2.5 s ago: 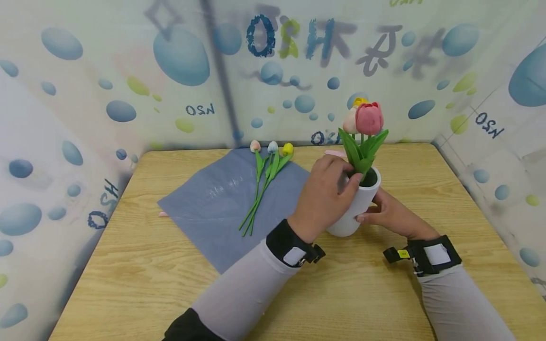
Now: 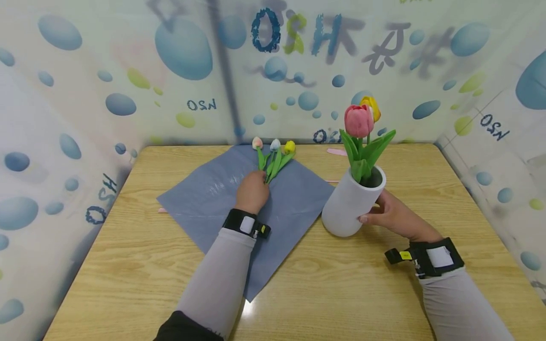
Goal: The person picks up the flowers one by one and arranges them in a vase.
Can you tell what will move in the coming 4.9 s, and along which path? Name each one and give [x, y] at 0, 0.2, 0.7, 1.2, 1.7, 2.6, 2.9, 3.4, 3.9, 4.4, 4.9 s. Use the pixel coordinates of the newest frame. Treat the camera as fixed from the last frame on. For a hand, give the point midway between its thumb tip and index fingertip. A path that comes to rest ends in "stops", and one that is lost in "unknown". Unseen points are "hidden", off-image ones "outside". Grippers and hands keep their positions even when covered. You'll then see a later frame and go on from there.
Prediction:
blue-white tulip: [268, 174] [268, 174] [265, 170] [262, 163] [267, 157] [269, 152] [270, 152] [266, 150] [275, 152] [282, 150] [297, 139]
left hand: [261, 179] [261, 178] [258, 175] [257, 163] [262, 156] [265, 150] [265, 148] [260, 146] [263, 145] [271, 143] [289, 136]

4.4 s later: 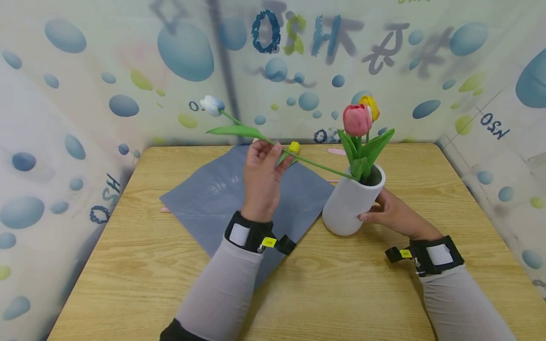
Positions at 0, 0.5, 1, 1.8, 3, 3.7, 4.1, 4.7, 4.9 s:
blue-white tulip: [276, 146] [289, 136] [315, 131] [362, 141] [356, 151] [359, 156] [359, 157] [364, 163] [364, 164]
left hand: [271, 143] [289, 136] [321, 142] [356, 159] [362, 160] [364, 166] [348, 168] [356, 175] [351, 176]

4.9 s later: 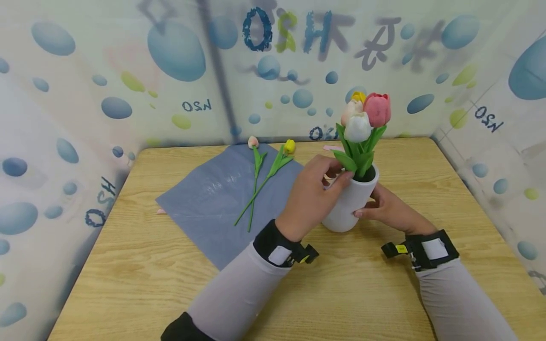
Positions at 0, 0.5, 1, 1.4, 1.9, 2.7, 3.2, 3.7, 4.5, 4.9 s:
yellow tulip: [268, 178] [268, 178] [268, 178] [268, 178] [268, 178] [266, 177] [267, 177] [267, 171] [268, 156] [266, 149]
left hand: [344, 173] [303, 160] [267, 153] [264, 169] [263, 179] [260, 183] [261, 182] [262, 175] [267, 160] [266, 154]

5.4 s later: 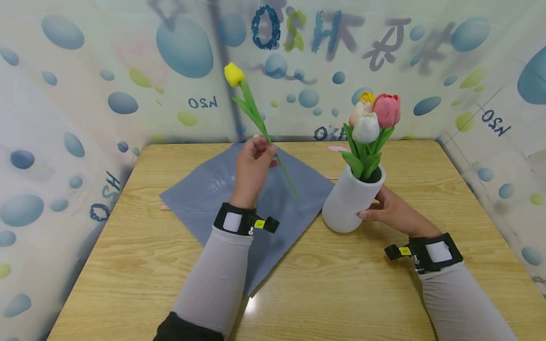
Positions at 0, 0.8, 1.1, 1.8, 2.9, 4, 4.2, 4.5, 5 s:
yellow tulip: [270, 143] [264, 139] [262, 136] [275, 127] [306, 116] [371, 138] [376, 139] [373, 149] [366, 166]
left hand: [268, 144] [262, 139] [261, 136] [276, 127] [314, 126] [368, 159] [370, 163] [366, 169] [363, 164]

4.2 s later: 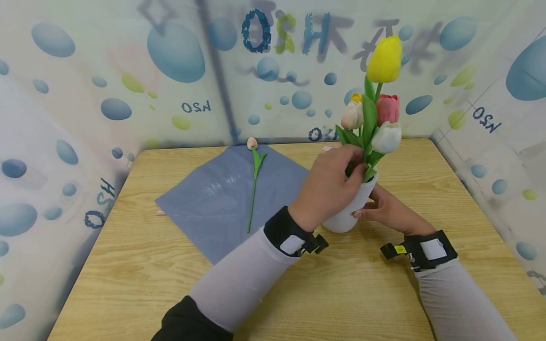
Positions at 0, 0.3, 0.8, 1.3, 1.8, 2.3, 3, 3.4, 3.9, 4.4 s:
yellow tulip: [368, 139] [365, 149] [359, 166] stops
left hand: [361, 163] [358, 169] [354, 164] [326, 165] [284, 154] [260, 147] [251, 156] [251, 166] [254, 180] [250, 182]

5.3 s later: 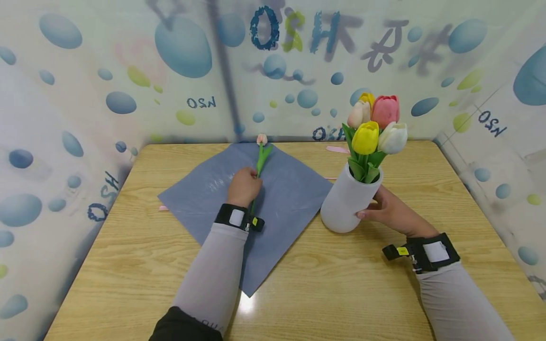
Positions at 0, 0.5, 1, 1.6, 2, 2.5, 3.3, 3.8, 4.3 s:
pale pink tulip: [258, 176] [257, 171] [256, 162] [256, 152] [254, 146] [254, 145] [256, 144] stops
left hand: [254, 176] [252, 172] [252, 161] [252, 151] [250, 146] [250, 144] stops

